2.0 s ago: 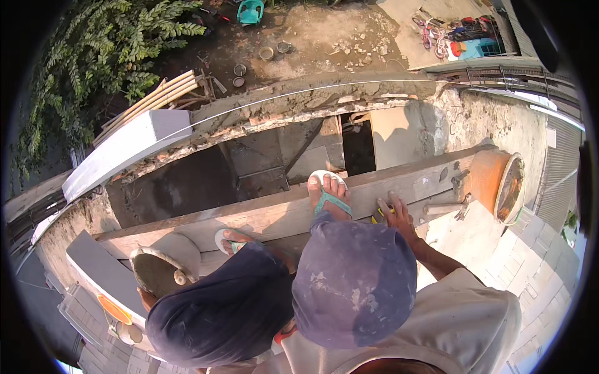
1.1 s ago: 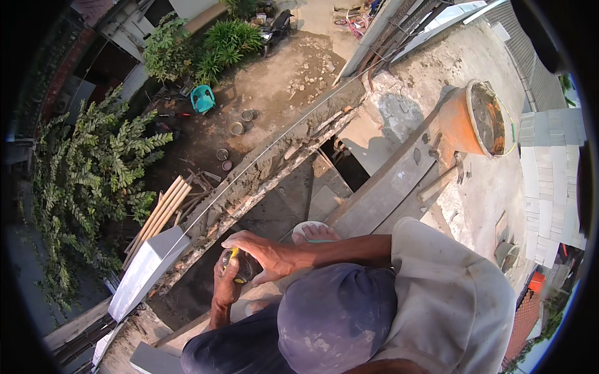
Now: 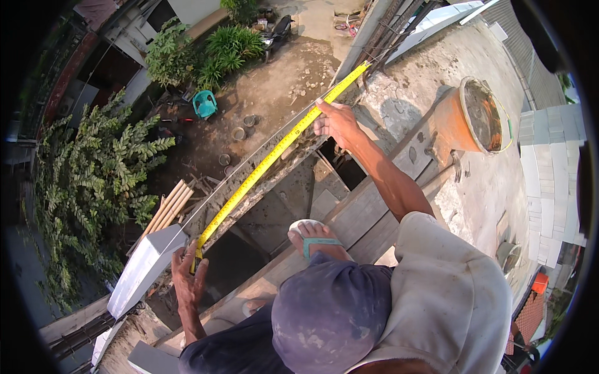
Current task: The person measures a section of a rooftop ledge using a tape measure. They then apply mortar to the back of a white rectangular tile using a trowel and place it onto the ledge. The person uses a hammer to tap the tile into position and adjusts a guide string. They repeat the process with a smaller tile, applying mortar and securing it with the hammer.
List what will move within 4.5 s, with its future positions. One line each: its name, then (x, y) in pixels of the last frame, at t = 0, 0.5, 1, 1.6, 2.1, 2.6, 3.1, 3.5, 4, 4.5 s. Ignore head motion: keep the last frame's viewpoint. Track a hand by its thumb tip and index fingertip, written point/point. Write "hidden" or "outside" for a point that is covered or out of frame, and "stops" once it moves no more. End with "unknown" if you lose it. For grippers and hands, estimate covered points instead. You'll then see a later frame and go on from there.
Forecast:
yellow tape measure: (195, 259) (175, 284) (175, 267) (173, 258) (173, 259) (173, 264) (173, 266) (171, 267) (171, 270) (169, 278)
left hand: (206, 264)/(194, 244) (188, 286)/(172, 270) (183, 275)/(169, 263) (179, 269)/(164, 257) (180, 268)/(166, 256) (180, 272)/(165, 259) (180, 271)/(166, 259) (180, 272)/(165, 259) stops
right hand: (319, 101)/(316, 108) (329, 83)/(328, 88) (337, 71)/(335, 73) (340, 68)/(338, 69) (339, 69)/(338, 70) (337, 74)/(335, 75) (336, 72)/(335, 74) (337, 75)/(336, 75) (332, 78)/(332, 80) (326, 84)/(326, 89)

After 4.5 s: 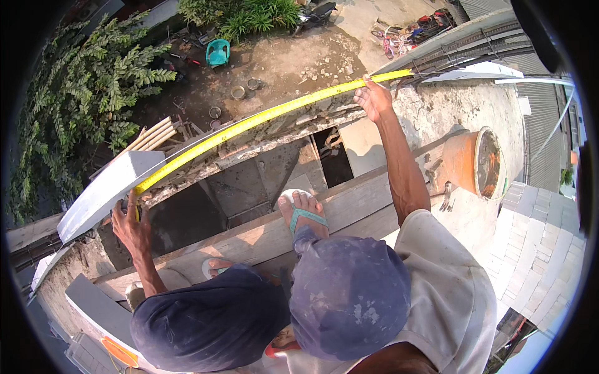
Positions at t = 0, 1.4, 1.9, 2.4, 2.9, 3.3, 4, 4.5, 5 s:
yellow tape measure: (134, 209) (208, 220) (253, 210) (429, 130) (453, 82) hidden hidden hidden hidden
left hand: (143, 211)/(131, 189) (208, 240)/(193, 199) (250, 237)/(224, 185) (165, 235)/(158, 206) (149, 345)/(158, 301) (179, 299)/(166, 263) (179, 329)/(183, 326) outside/(233, 370) outside
right hand: (365, 76)/(362, 81) (276, 165)/(263, 168) (234, 213)/(228, 212) (439, 120)/(433, 123) (419, 189)/(439, 194) (376, 184)/(378, 184) (366, 184)/(356, 181) outside/(358, 345) outside/(292, 325)

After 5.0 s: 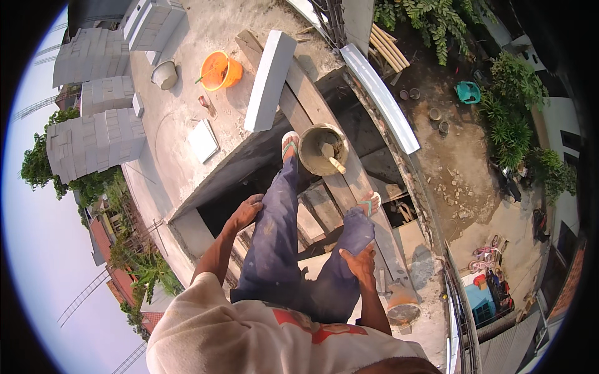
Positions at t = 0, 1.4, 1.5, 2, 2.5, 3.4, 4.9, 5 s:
white rectangular block tile: (270, 80) (266, 72) (262, 70) (254, 73) (363, 178) (366, 277) (389, 244) (390, 245)
left hand: (261, 206)/(263, 195) (252, 98)/(241, 92) (246, 91)/(237, 85) (207, 82)/(217, 52) (334, 197)/(360, 163) (372, 265)/(361, 259) (373, 282)/(382, 278) (372, 286)/(381, 282)
right hand: (341, 252)/(375, 242) (308, 226)/(345, 234) (307, 225)/(343, 233) (307, 226)/(331, 242) (332, 221)/(322, 206) (372, 295)/(362, 282) (335, 170)/(334, 165) (333, 168)/(333, 165)

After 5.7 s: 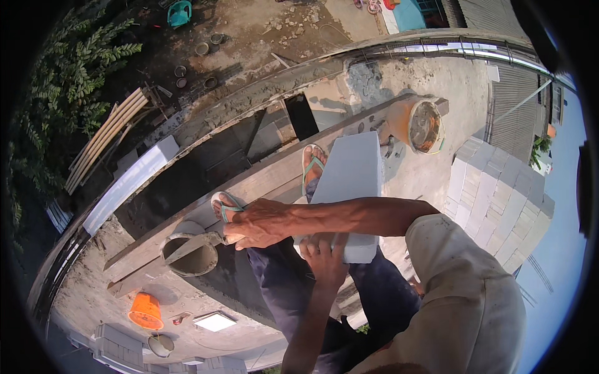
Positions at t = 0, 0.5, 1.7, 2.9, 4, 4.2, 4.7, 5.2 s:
white rectangular block tile: (348, 187) (388, 176) (385, 149) (397, 156) (402, 162) (403, 161) (398, 163) (401, 170)
wooden-handled trowel: (195, 245) (432, 147) (413, 126) (393, 151) (407, 165) (391, 153) (379, 151) (389, 162)
left hand: (339, 251)/(344, 231) (372, 229)/(375, 200) (387, 200)/(387, 155) (397, 197)/(405, 153) (398, 200)/(404, 164) (401, 199)/(404, 164) (394, 201)/(401, 167) (399, 209)/(402, 170)
right hand: (243, 246)/(234, 229) (431, 160)/(431, 162) (412, 142)/(412, 143) (396, 179)/(405, 169) (407, 196)/(410, 190) (391, 179)/(393, 176) (374, 181)/(379, 173) (388, 194)/(392, 186)

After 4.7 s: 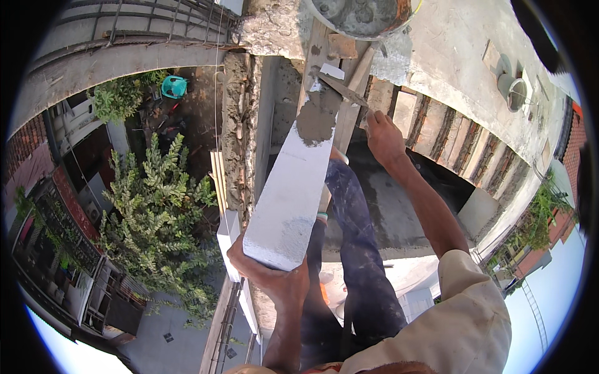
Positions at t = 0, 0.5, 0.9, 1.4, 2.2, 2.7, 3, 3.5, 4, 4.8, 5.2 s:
white rectangular block tile: (296, 173) (307, 177) (311, 175) (305, 170) (299, 161) (299, 163) (296, 162) (298, 166) (308, 172) (316, 161) (325, 159)
wooden-handled trowel: (344, 91) (351, 107) (342, 171) (380, 163) (341, 7) (367, 24) (371, 59) (364, 80) (353, 119) (432, 166) (367, 12)
left hand: (297, 242)/(251, 234) (312, 245)/(257, 231) (307, 237)/(258, 220) (301, 237)/(250, 222) (295, 235)/(249, 228) (294, 241)/(242, 232) (296, 239)/(242, 231) (293, 247)/(236, 234) (300, 231)/(254, 209) (312, 220)/(255, 194) (312, 239)/(264, 191)
right hand: (369, 128)/(369, 114) (380, 150)/(382, 132) (389, 225)/(390, 201) (405, 207)/(411, 183) (364, 23)/(365, 20) (385, 38)/(390, 40) (401, 82)/(401, 75) (386, 113)/(387, 98) (394, 171)/(397, 151) (428, 220)/(439, 203) (386, 27)/(391, 24)

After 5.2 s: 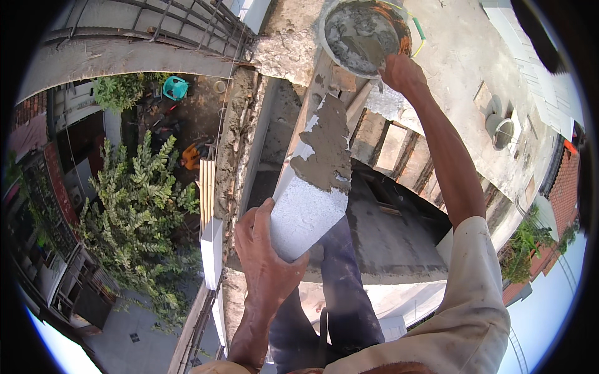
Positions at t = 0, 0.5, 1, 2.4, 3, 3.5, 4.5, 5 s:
white rectangular block tile: (316, 178) (316, 173) (327, 172) (328, 152) (328, 156) (293, 152) (254, 181) (264, 187)
wooden-handled trowel: (369, 50) (366, 58) (387, 66) (334, 202) (399, 70) (388, 69) (365, 69) (365, 69)
left hand: (298, 246)/(263, 198) (303, 245)/(258, 218) (317, 231)/(270, 210) (331, 205)/(275, 178) (330, 201)/(284, 167) (319, 199)/(271, 181) (212, 211)/(225, 212) (218, 227)/(227, 223)
right hand: (383, 67)/(389, 64) (385, 67)/(385, 58) (399, 92)/(401, 87) (395, 204)/(388, 191) (409, 104)/(412, 102) (304, 186)/(323, 151) (312, 177)/(304, 153) (321, 168)/(300, 153)

